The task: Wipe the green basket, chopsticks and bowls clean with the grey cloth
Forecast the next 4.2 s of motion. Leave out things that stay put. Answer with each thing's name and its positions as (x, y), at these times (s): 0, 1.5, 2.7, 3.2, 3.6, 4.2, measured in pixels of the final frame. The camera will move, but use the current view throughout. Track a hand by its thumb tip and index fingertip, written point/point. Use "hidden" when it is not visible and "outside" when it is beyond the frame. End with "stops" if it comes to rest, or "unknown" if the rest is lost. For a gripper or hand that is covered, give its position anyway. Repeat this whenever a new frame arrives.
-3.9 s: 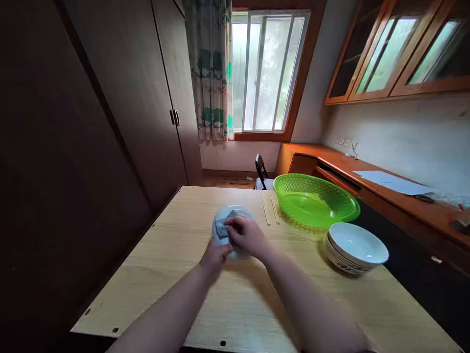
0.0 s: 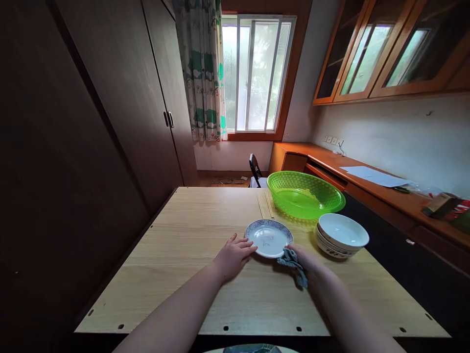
blue-rimmed plate: (269, 238) (279, 235) stops
grey cloth: (294, 266) (241, 242) (237, 251) (236, 254) (237, 255) (292, 251)
left hand: (252, 257)/(260, 248) (237, 231)/(237, 230) (229, 239)/(232, 239) (233, 242)/(232, 232) (235, 246)/(237, 237) (235, 240)/(236, 234)
right hand: (282, 246)/(284, 254) (245, 234)/(243, 231) (247, 245)/(240, 244) (243, 248)/(243, 247) (240, 252)/(241, 245) (294, 243)/(292, 241)

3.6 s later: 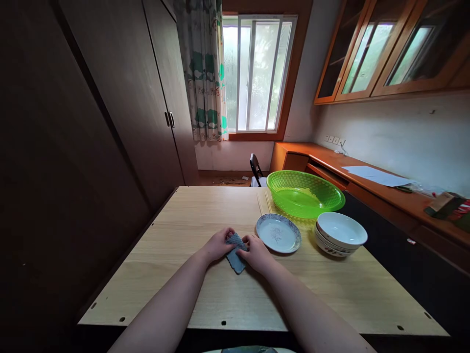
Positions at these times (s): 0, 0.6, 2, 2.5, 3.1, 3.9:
grey cloth: (236, 253) (290, 249) (304, 255) (320, 265) stops
left hand: (235, 244)/(236, 236) (234, 238)/(236, 232) (234, 239)/(237, 236) (229, 237)/(231, 229) (229, 233)/(225, 221) (231, 232)/(225, 221)
right hand: (239, 250)/(240, 243) (293, 241)/(290, 240) (302, 259)/(308, 249) (239, 250)/(237, 238) (235, 231)/(242, 219) (233, 232)/(241, 220)

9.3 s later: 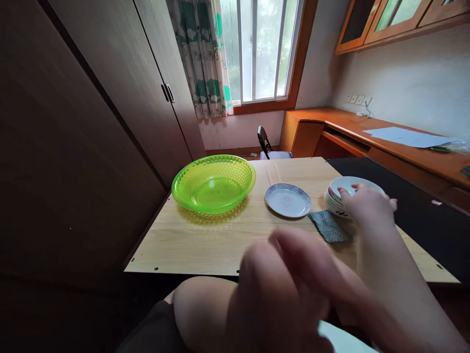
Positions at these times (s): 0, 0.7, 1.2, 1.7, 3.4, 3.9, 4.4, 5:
white patterned bowl: (355, 189) (355, 187) (242, 167) (224, 187) (230, 187) stops
white patterned bowl: (335, 201) (335, 201) (335, 201) (335, 201) (354, 198) (360, 195) (242, 166) (198, 197)
right hand: (341, 188)/(351, 190) (338, 191)/(338, 195) (244, 179)/(245, 181) (221, 194)/(229, 194) (331, 198)/(329, 204) (339, 196)/(336, 202) (248, 180)/(248, 181) (201, 205)/(203, 205)

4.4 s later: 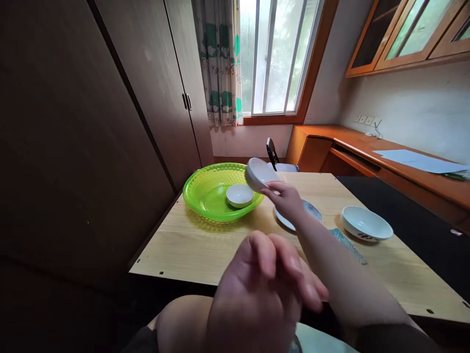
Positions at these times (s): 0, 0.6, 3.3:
white patterned bowl: (261, 176) (209, 201) (213, 204)
right hand: (262, 189)/(261, 190) (211, 210)/(212, 210) (332, 209)/(333, 211)

